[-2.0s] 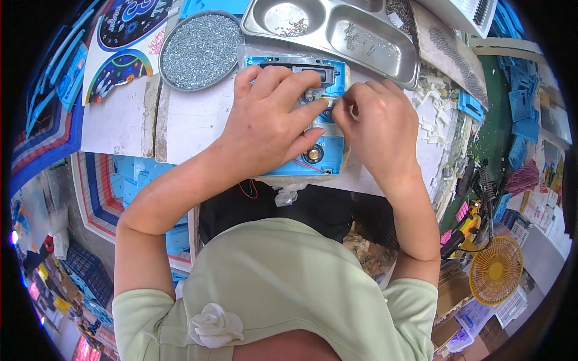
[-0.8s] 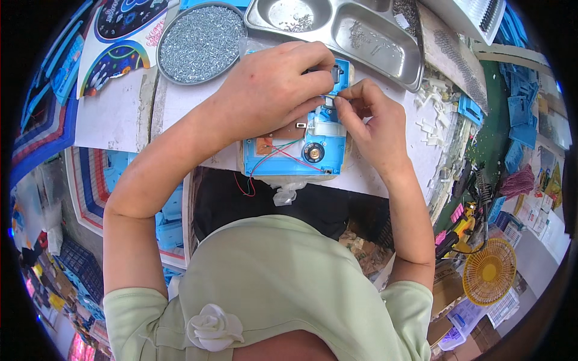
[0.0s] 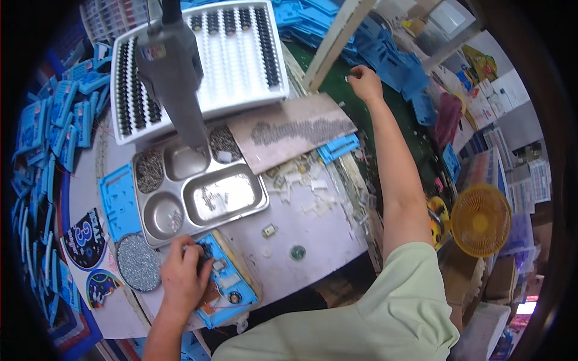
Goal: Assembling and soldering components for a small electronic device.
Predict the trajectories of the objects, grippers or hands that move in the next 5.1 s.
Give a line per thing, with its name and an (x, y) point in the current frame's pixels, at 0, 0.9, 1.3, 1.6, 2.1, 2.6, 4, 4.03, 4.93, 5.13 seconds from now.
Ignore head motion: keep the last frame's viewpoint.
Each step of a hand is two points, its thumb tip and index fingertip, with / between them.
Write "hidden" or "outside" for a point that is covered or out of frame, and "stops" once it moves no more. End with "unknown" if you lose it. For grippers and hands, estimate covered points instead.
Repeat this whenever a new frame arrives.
blue plastic back cover: hidden hidden hidden hidden (403, 82) (170, 258) (216, 271) (216, 272) (211, 265) (209, 261)
left hand: (207, 264)/(199, 255) (172, 280)/(165, 275) (152, 274)/(147, 273) (148, 271)/(144, 269) (169, 231)/(178, 213) (141, 288)/(144, 263) (206, 308)/(181, 285) (206, 308)/(180, 285) (235, 321)/(225, 325) (228, 321)/(227, 325)
right hand: (348, 77)/(353, 72) (391, 69)/(392, 63) (335, 28)/(341, 21) (347, 26)/(345, 24) (425, 67)/(408, 60) (204, 255)/(187, 204) (249, 267)/(235, 251) (249, 269)/(235, 254) (214, 307)/(197, 310) (222, 303)/(207, 307)

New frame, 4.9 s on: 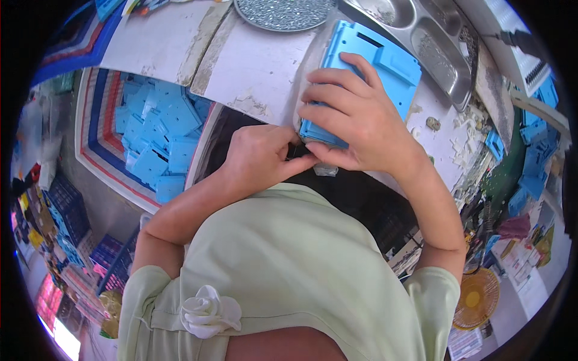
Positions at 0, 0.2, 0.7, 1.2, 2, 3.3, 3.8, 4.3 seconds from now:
left hand: (307, 156)/(291, 150) (305, 149)/(297, 151) (309, 148)/(297, 152) (292, 127)/(285, 118) (331, 118)/(356, 97) outside (316, 33)/(309, 30) (328, 38)/(319, 36)
right hand: (317, 121)/(306, 104) (327, 127)/(316, 113) (337, 121)/(329, 111) (319, 132)/(303, 93) (408, 129)/(406, 103) outside (416, 63)/(415, 61) (409, 62)/(414, 65)

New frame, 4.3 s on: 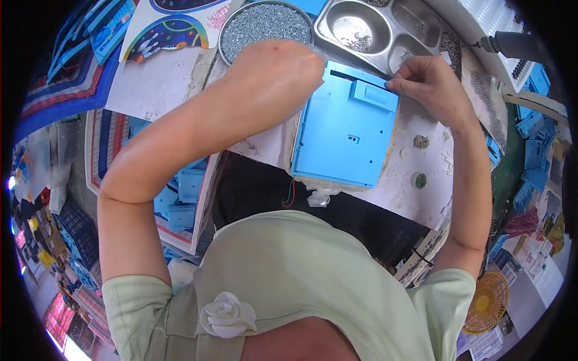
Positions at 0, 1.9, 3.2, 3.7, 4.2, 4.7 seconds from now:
gray electric screwdriver: (517, 45) hidden (518, 71) (490, 206) (490, 178) (469, 252)
left hand: (308, 78)/(300, 75) (361, 167)/(367, 161) (311, 93)/(301, 85) (346, 155)/(346, 147) (274, 45)/(268, 41) (284, 54)/(279, 48)
right hand: (391, 85)/(397, 87) (402, 129)/(407, 122) unknown

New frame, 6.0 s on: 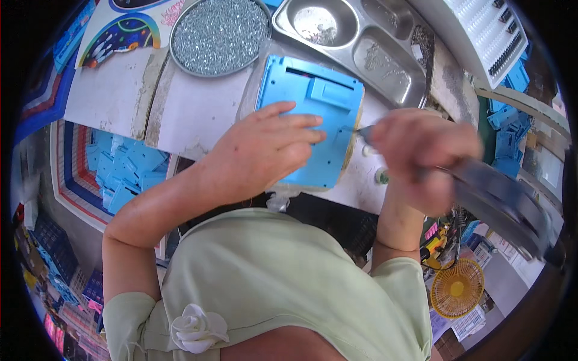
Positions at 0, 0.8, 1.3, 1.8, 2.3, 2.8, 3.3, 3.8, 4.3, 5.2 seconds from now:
gray electric screwdriver: (465, 185) (449, 187) (463, 208) (447, 107) (438, 97) (401, 23) (390, 11) (408, 87) (391, 183) (278, 271)
left hand: (295, 163)/(303, 155) (297, 168)/(305, 159) (296, 149)/(305, 138) (274, 114)/(275, 99) (271, 116)/(271, 103) (224, 49)/(218, 48) (234, 62)/(227, 55) (255, 106)/(251, 93) (259, 135)/(254, 124) (255, 155)/(251, 152)
right hand: (444, 179)/(436, 161) (401, 181)/(401, 149) (455, 300)/(463, 223) (503, 221)/(467, 89) (513, 195)/(448, 69) (395, 4)/outside (340, 2)/(331, 9) (386, 70)/(325, 28) (436, 227)/(355, 134) (289, 321)/(252, 231)

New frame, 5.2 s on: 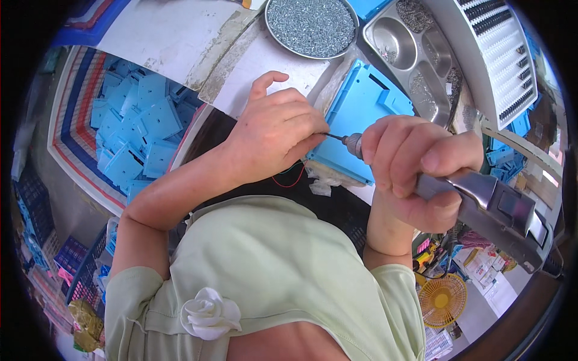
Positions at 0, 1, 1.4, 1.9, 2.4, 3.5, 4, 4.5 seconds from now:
blue device housing with circuit board: hidden hidden hidden (374, 139) (108, 148) hidden hidden hidden
blue plastic back cover: (359, 119) (359, 119) (359, 119) (372, 133) (108, 146) hidden hidden hidden
gray electric screwdriver: (456, 194) (495, 223) (486, 187) (494, 235) (512, 194) (519, 205) (512, 112) (512, 112)
blue device housing with circuit board: hidden hidden hidden hidden hidden hidden (394, 1) (385, 121)
left hand: (318, 136)/(319, 131) (358, 142)/(377, 136) (349, 142)/(371, 133) (379, 101)/(395, 83) (114, 151)/(121, 150) unknown
right hand: (453, 236)/(431, 171) (489, 221)/(490, 190) (473, 177)/(462, 157) (494, 245)/(492, 210) (512, 196)/(505, 162) (506, 192)/(504, 171) (345, 122)/(362, 65) (454, 169)/(406, 113)

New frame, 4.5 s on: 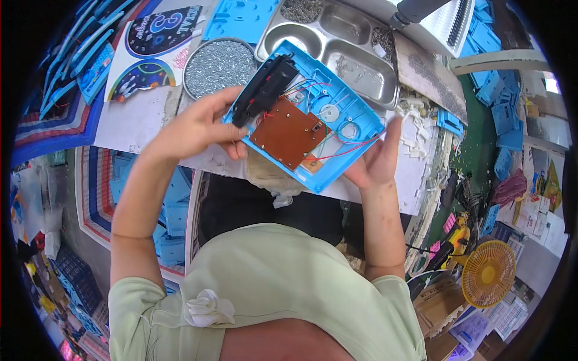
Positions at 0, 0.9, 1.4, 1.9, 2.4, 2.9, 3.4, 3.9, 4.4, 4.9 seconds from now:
blue device housing with circuit board: (303, 117) (295, 130) stops
small round black speaker: hidden hidden hidden hidden hidden hidden hidden outside (311, 162) (309, 167)
left hand: (244, 134)/(260, 100) (256, 104)/(268, 74) (304, 192)/(312, 173) (277, 227)/(286, 223) (247, 221)/(235, 215) (251, 191)/(252, 162) (257, 192)/(260, 181) (256, 193)/(259, 182) (250, 191)/(257, 177) (252, 188)/(257, 175)
right hand: (404, 123)/(333, 99) (327, 162)/(331, 140) (338, 185)/(339, 177) (325, 181)/(325, 168) (266, 188)/(263, 176) (264, 188)/(266, 176) outside outside (322, 162)/(320, 154) (312, 173)/(310, 158)

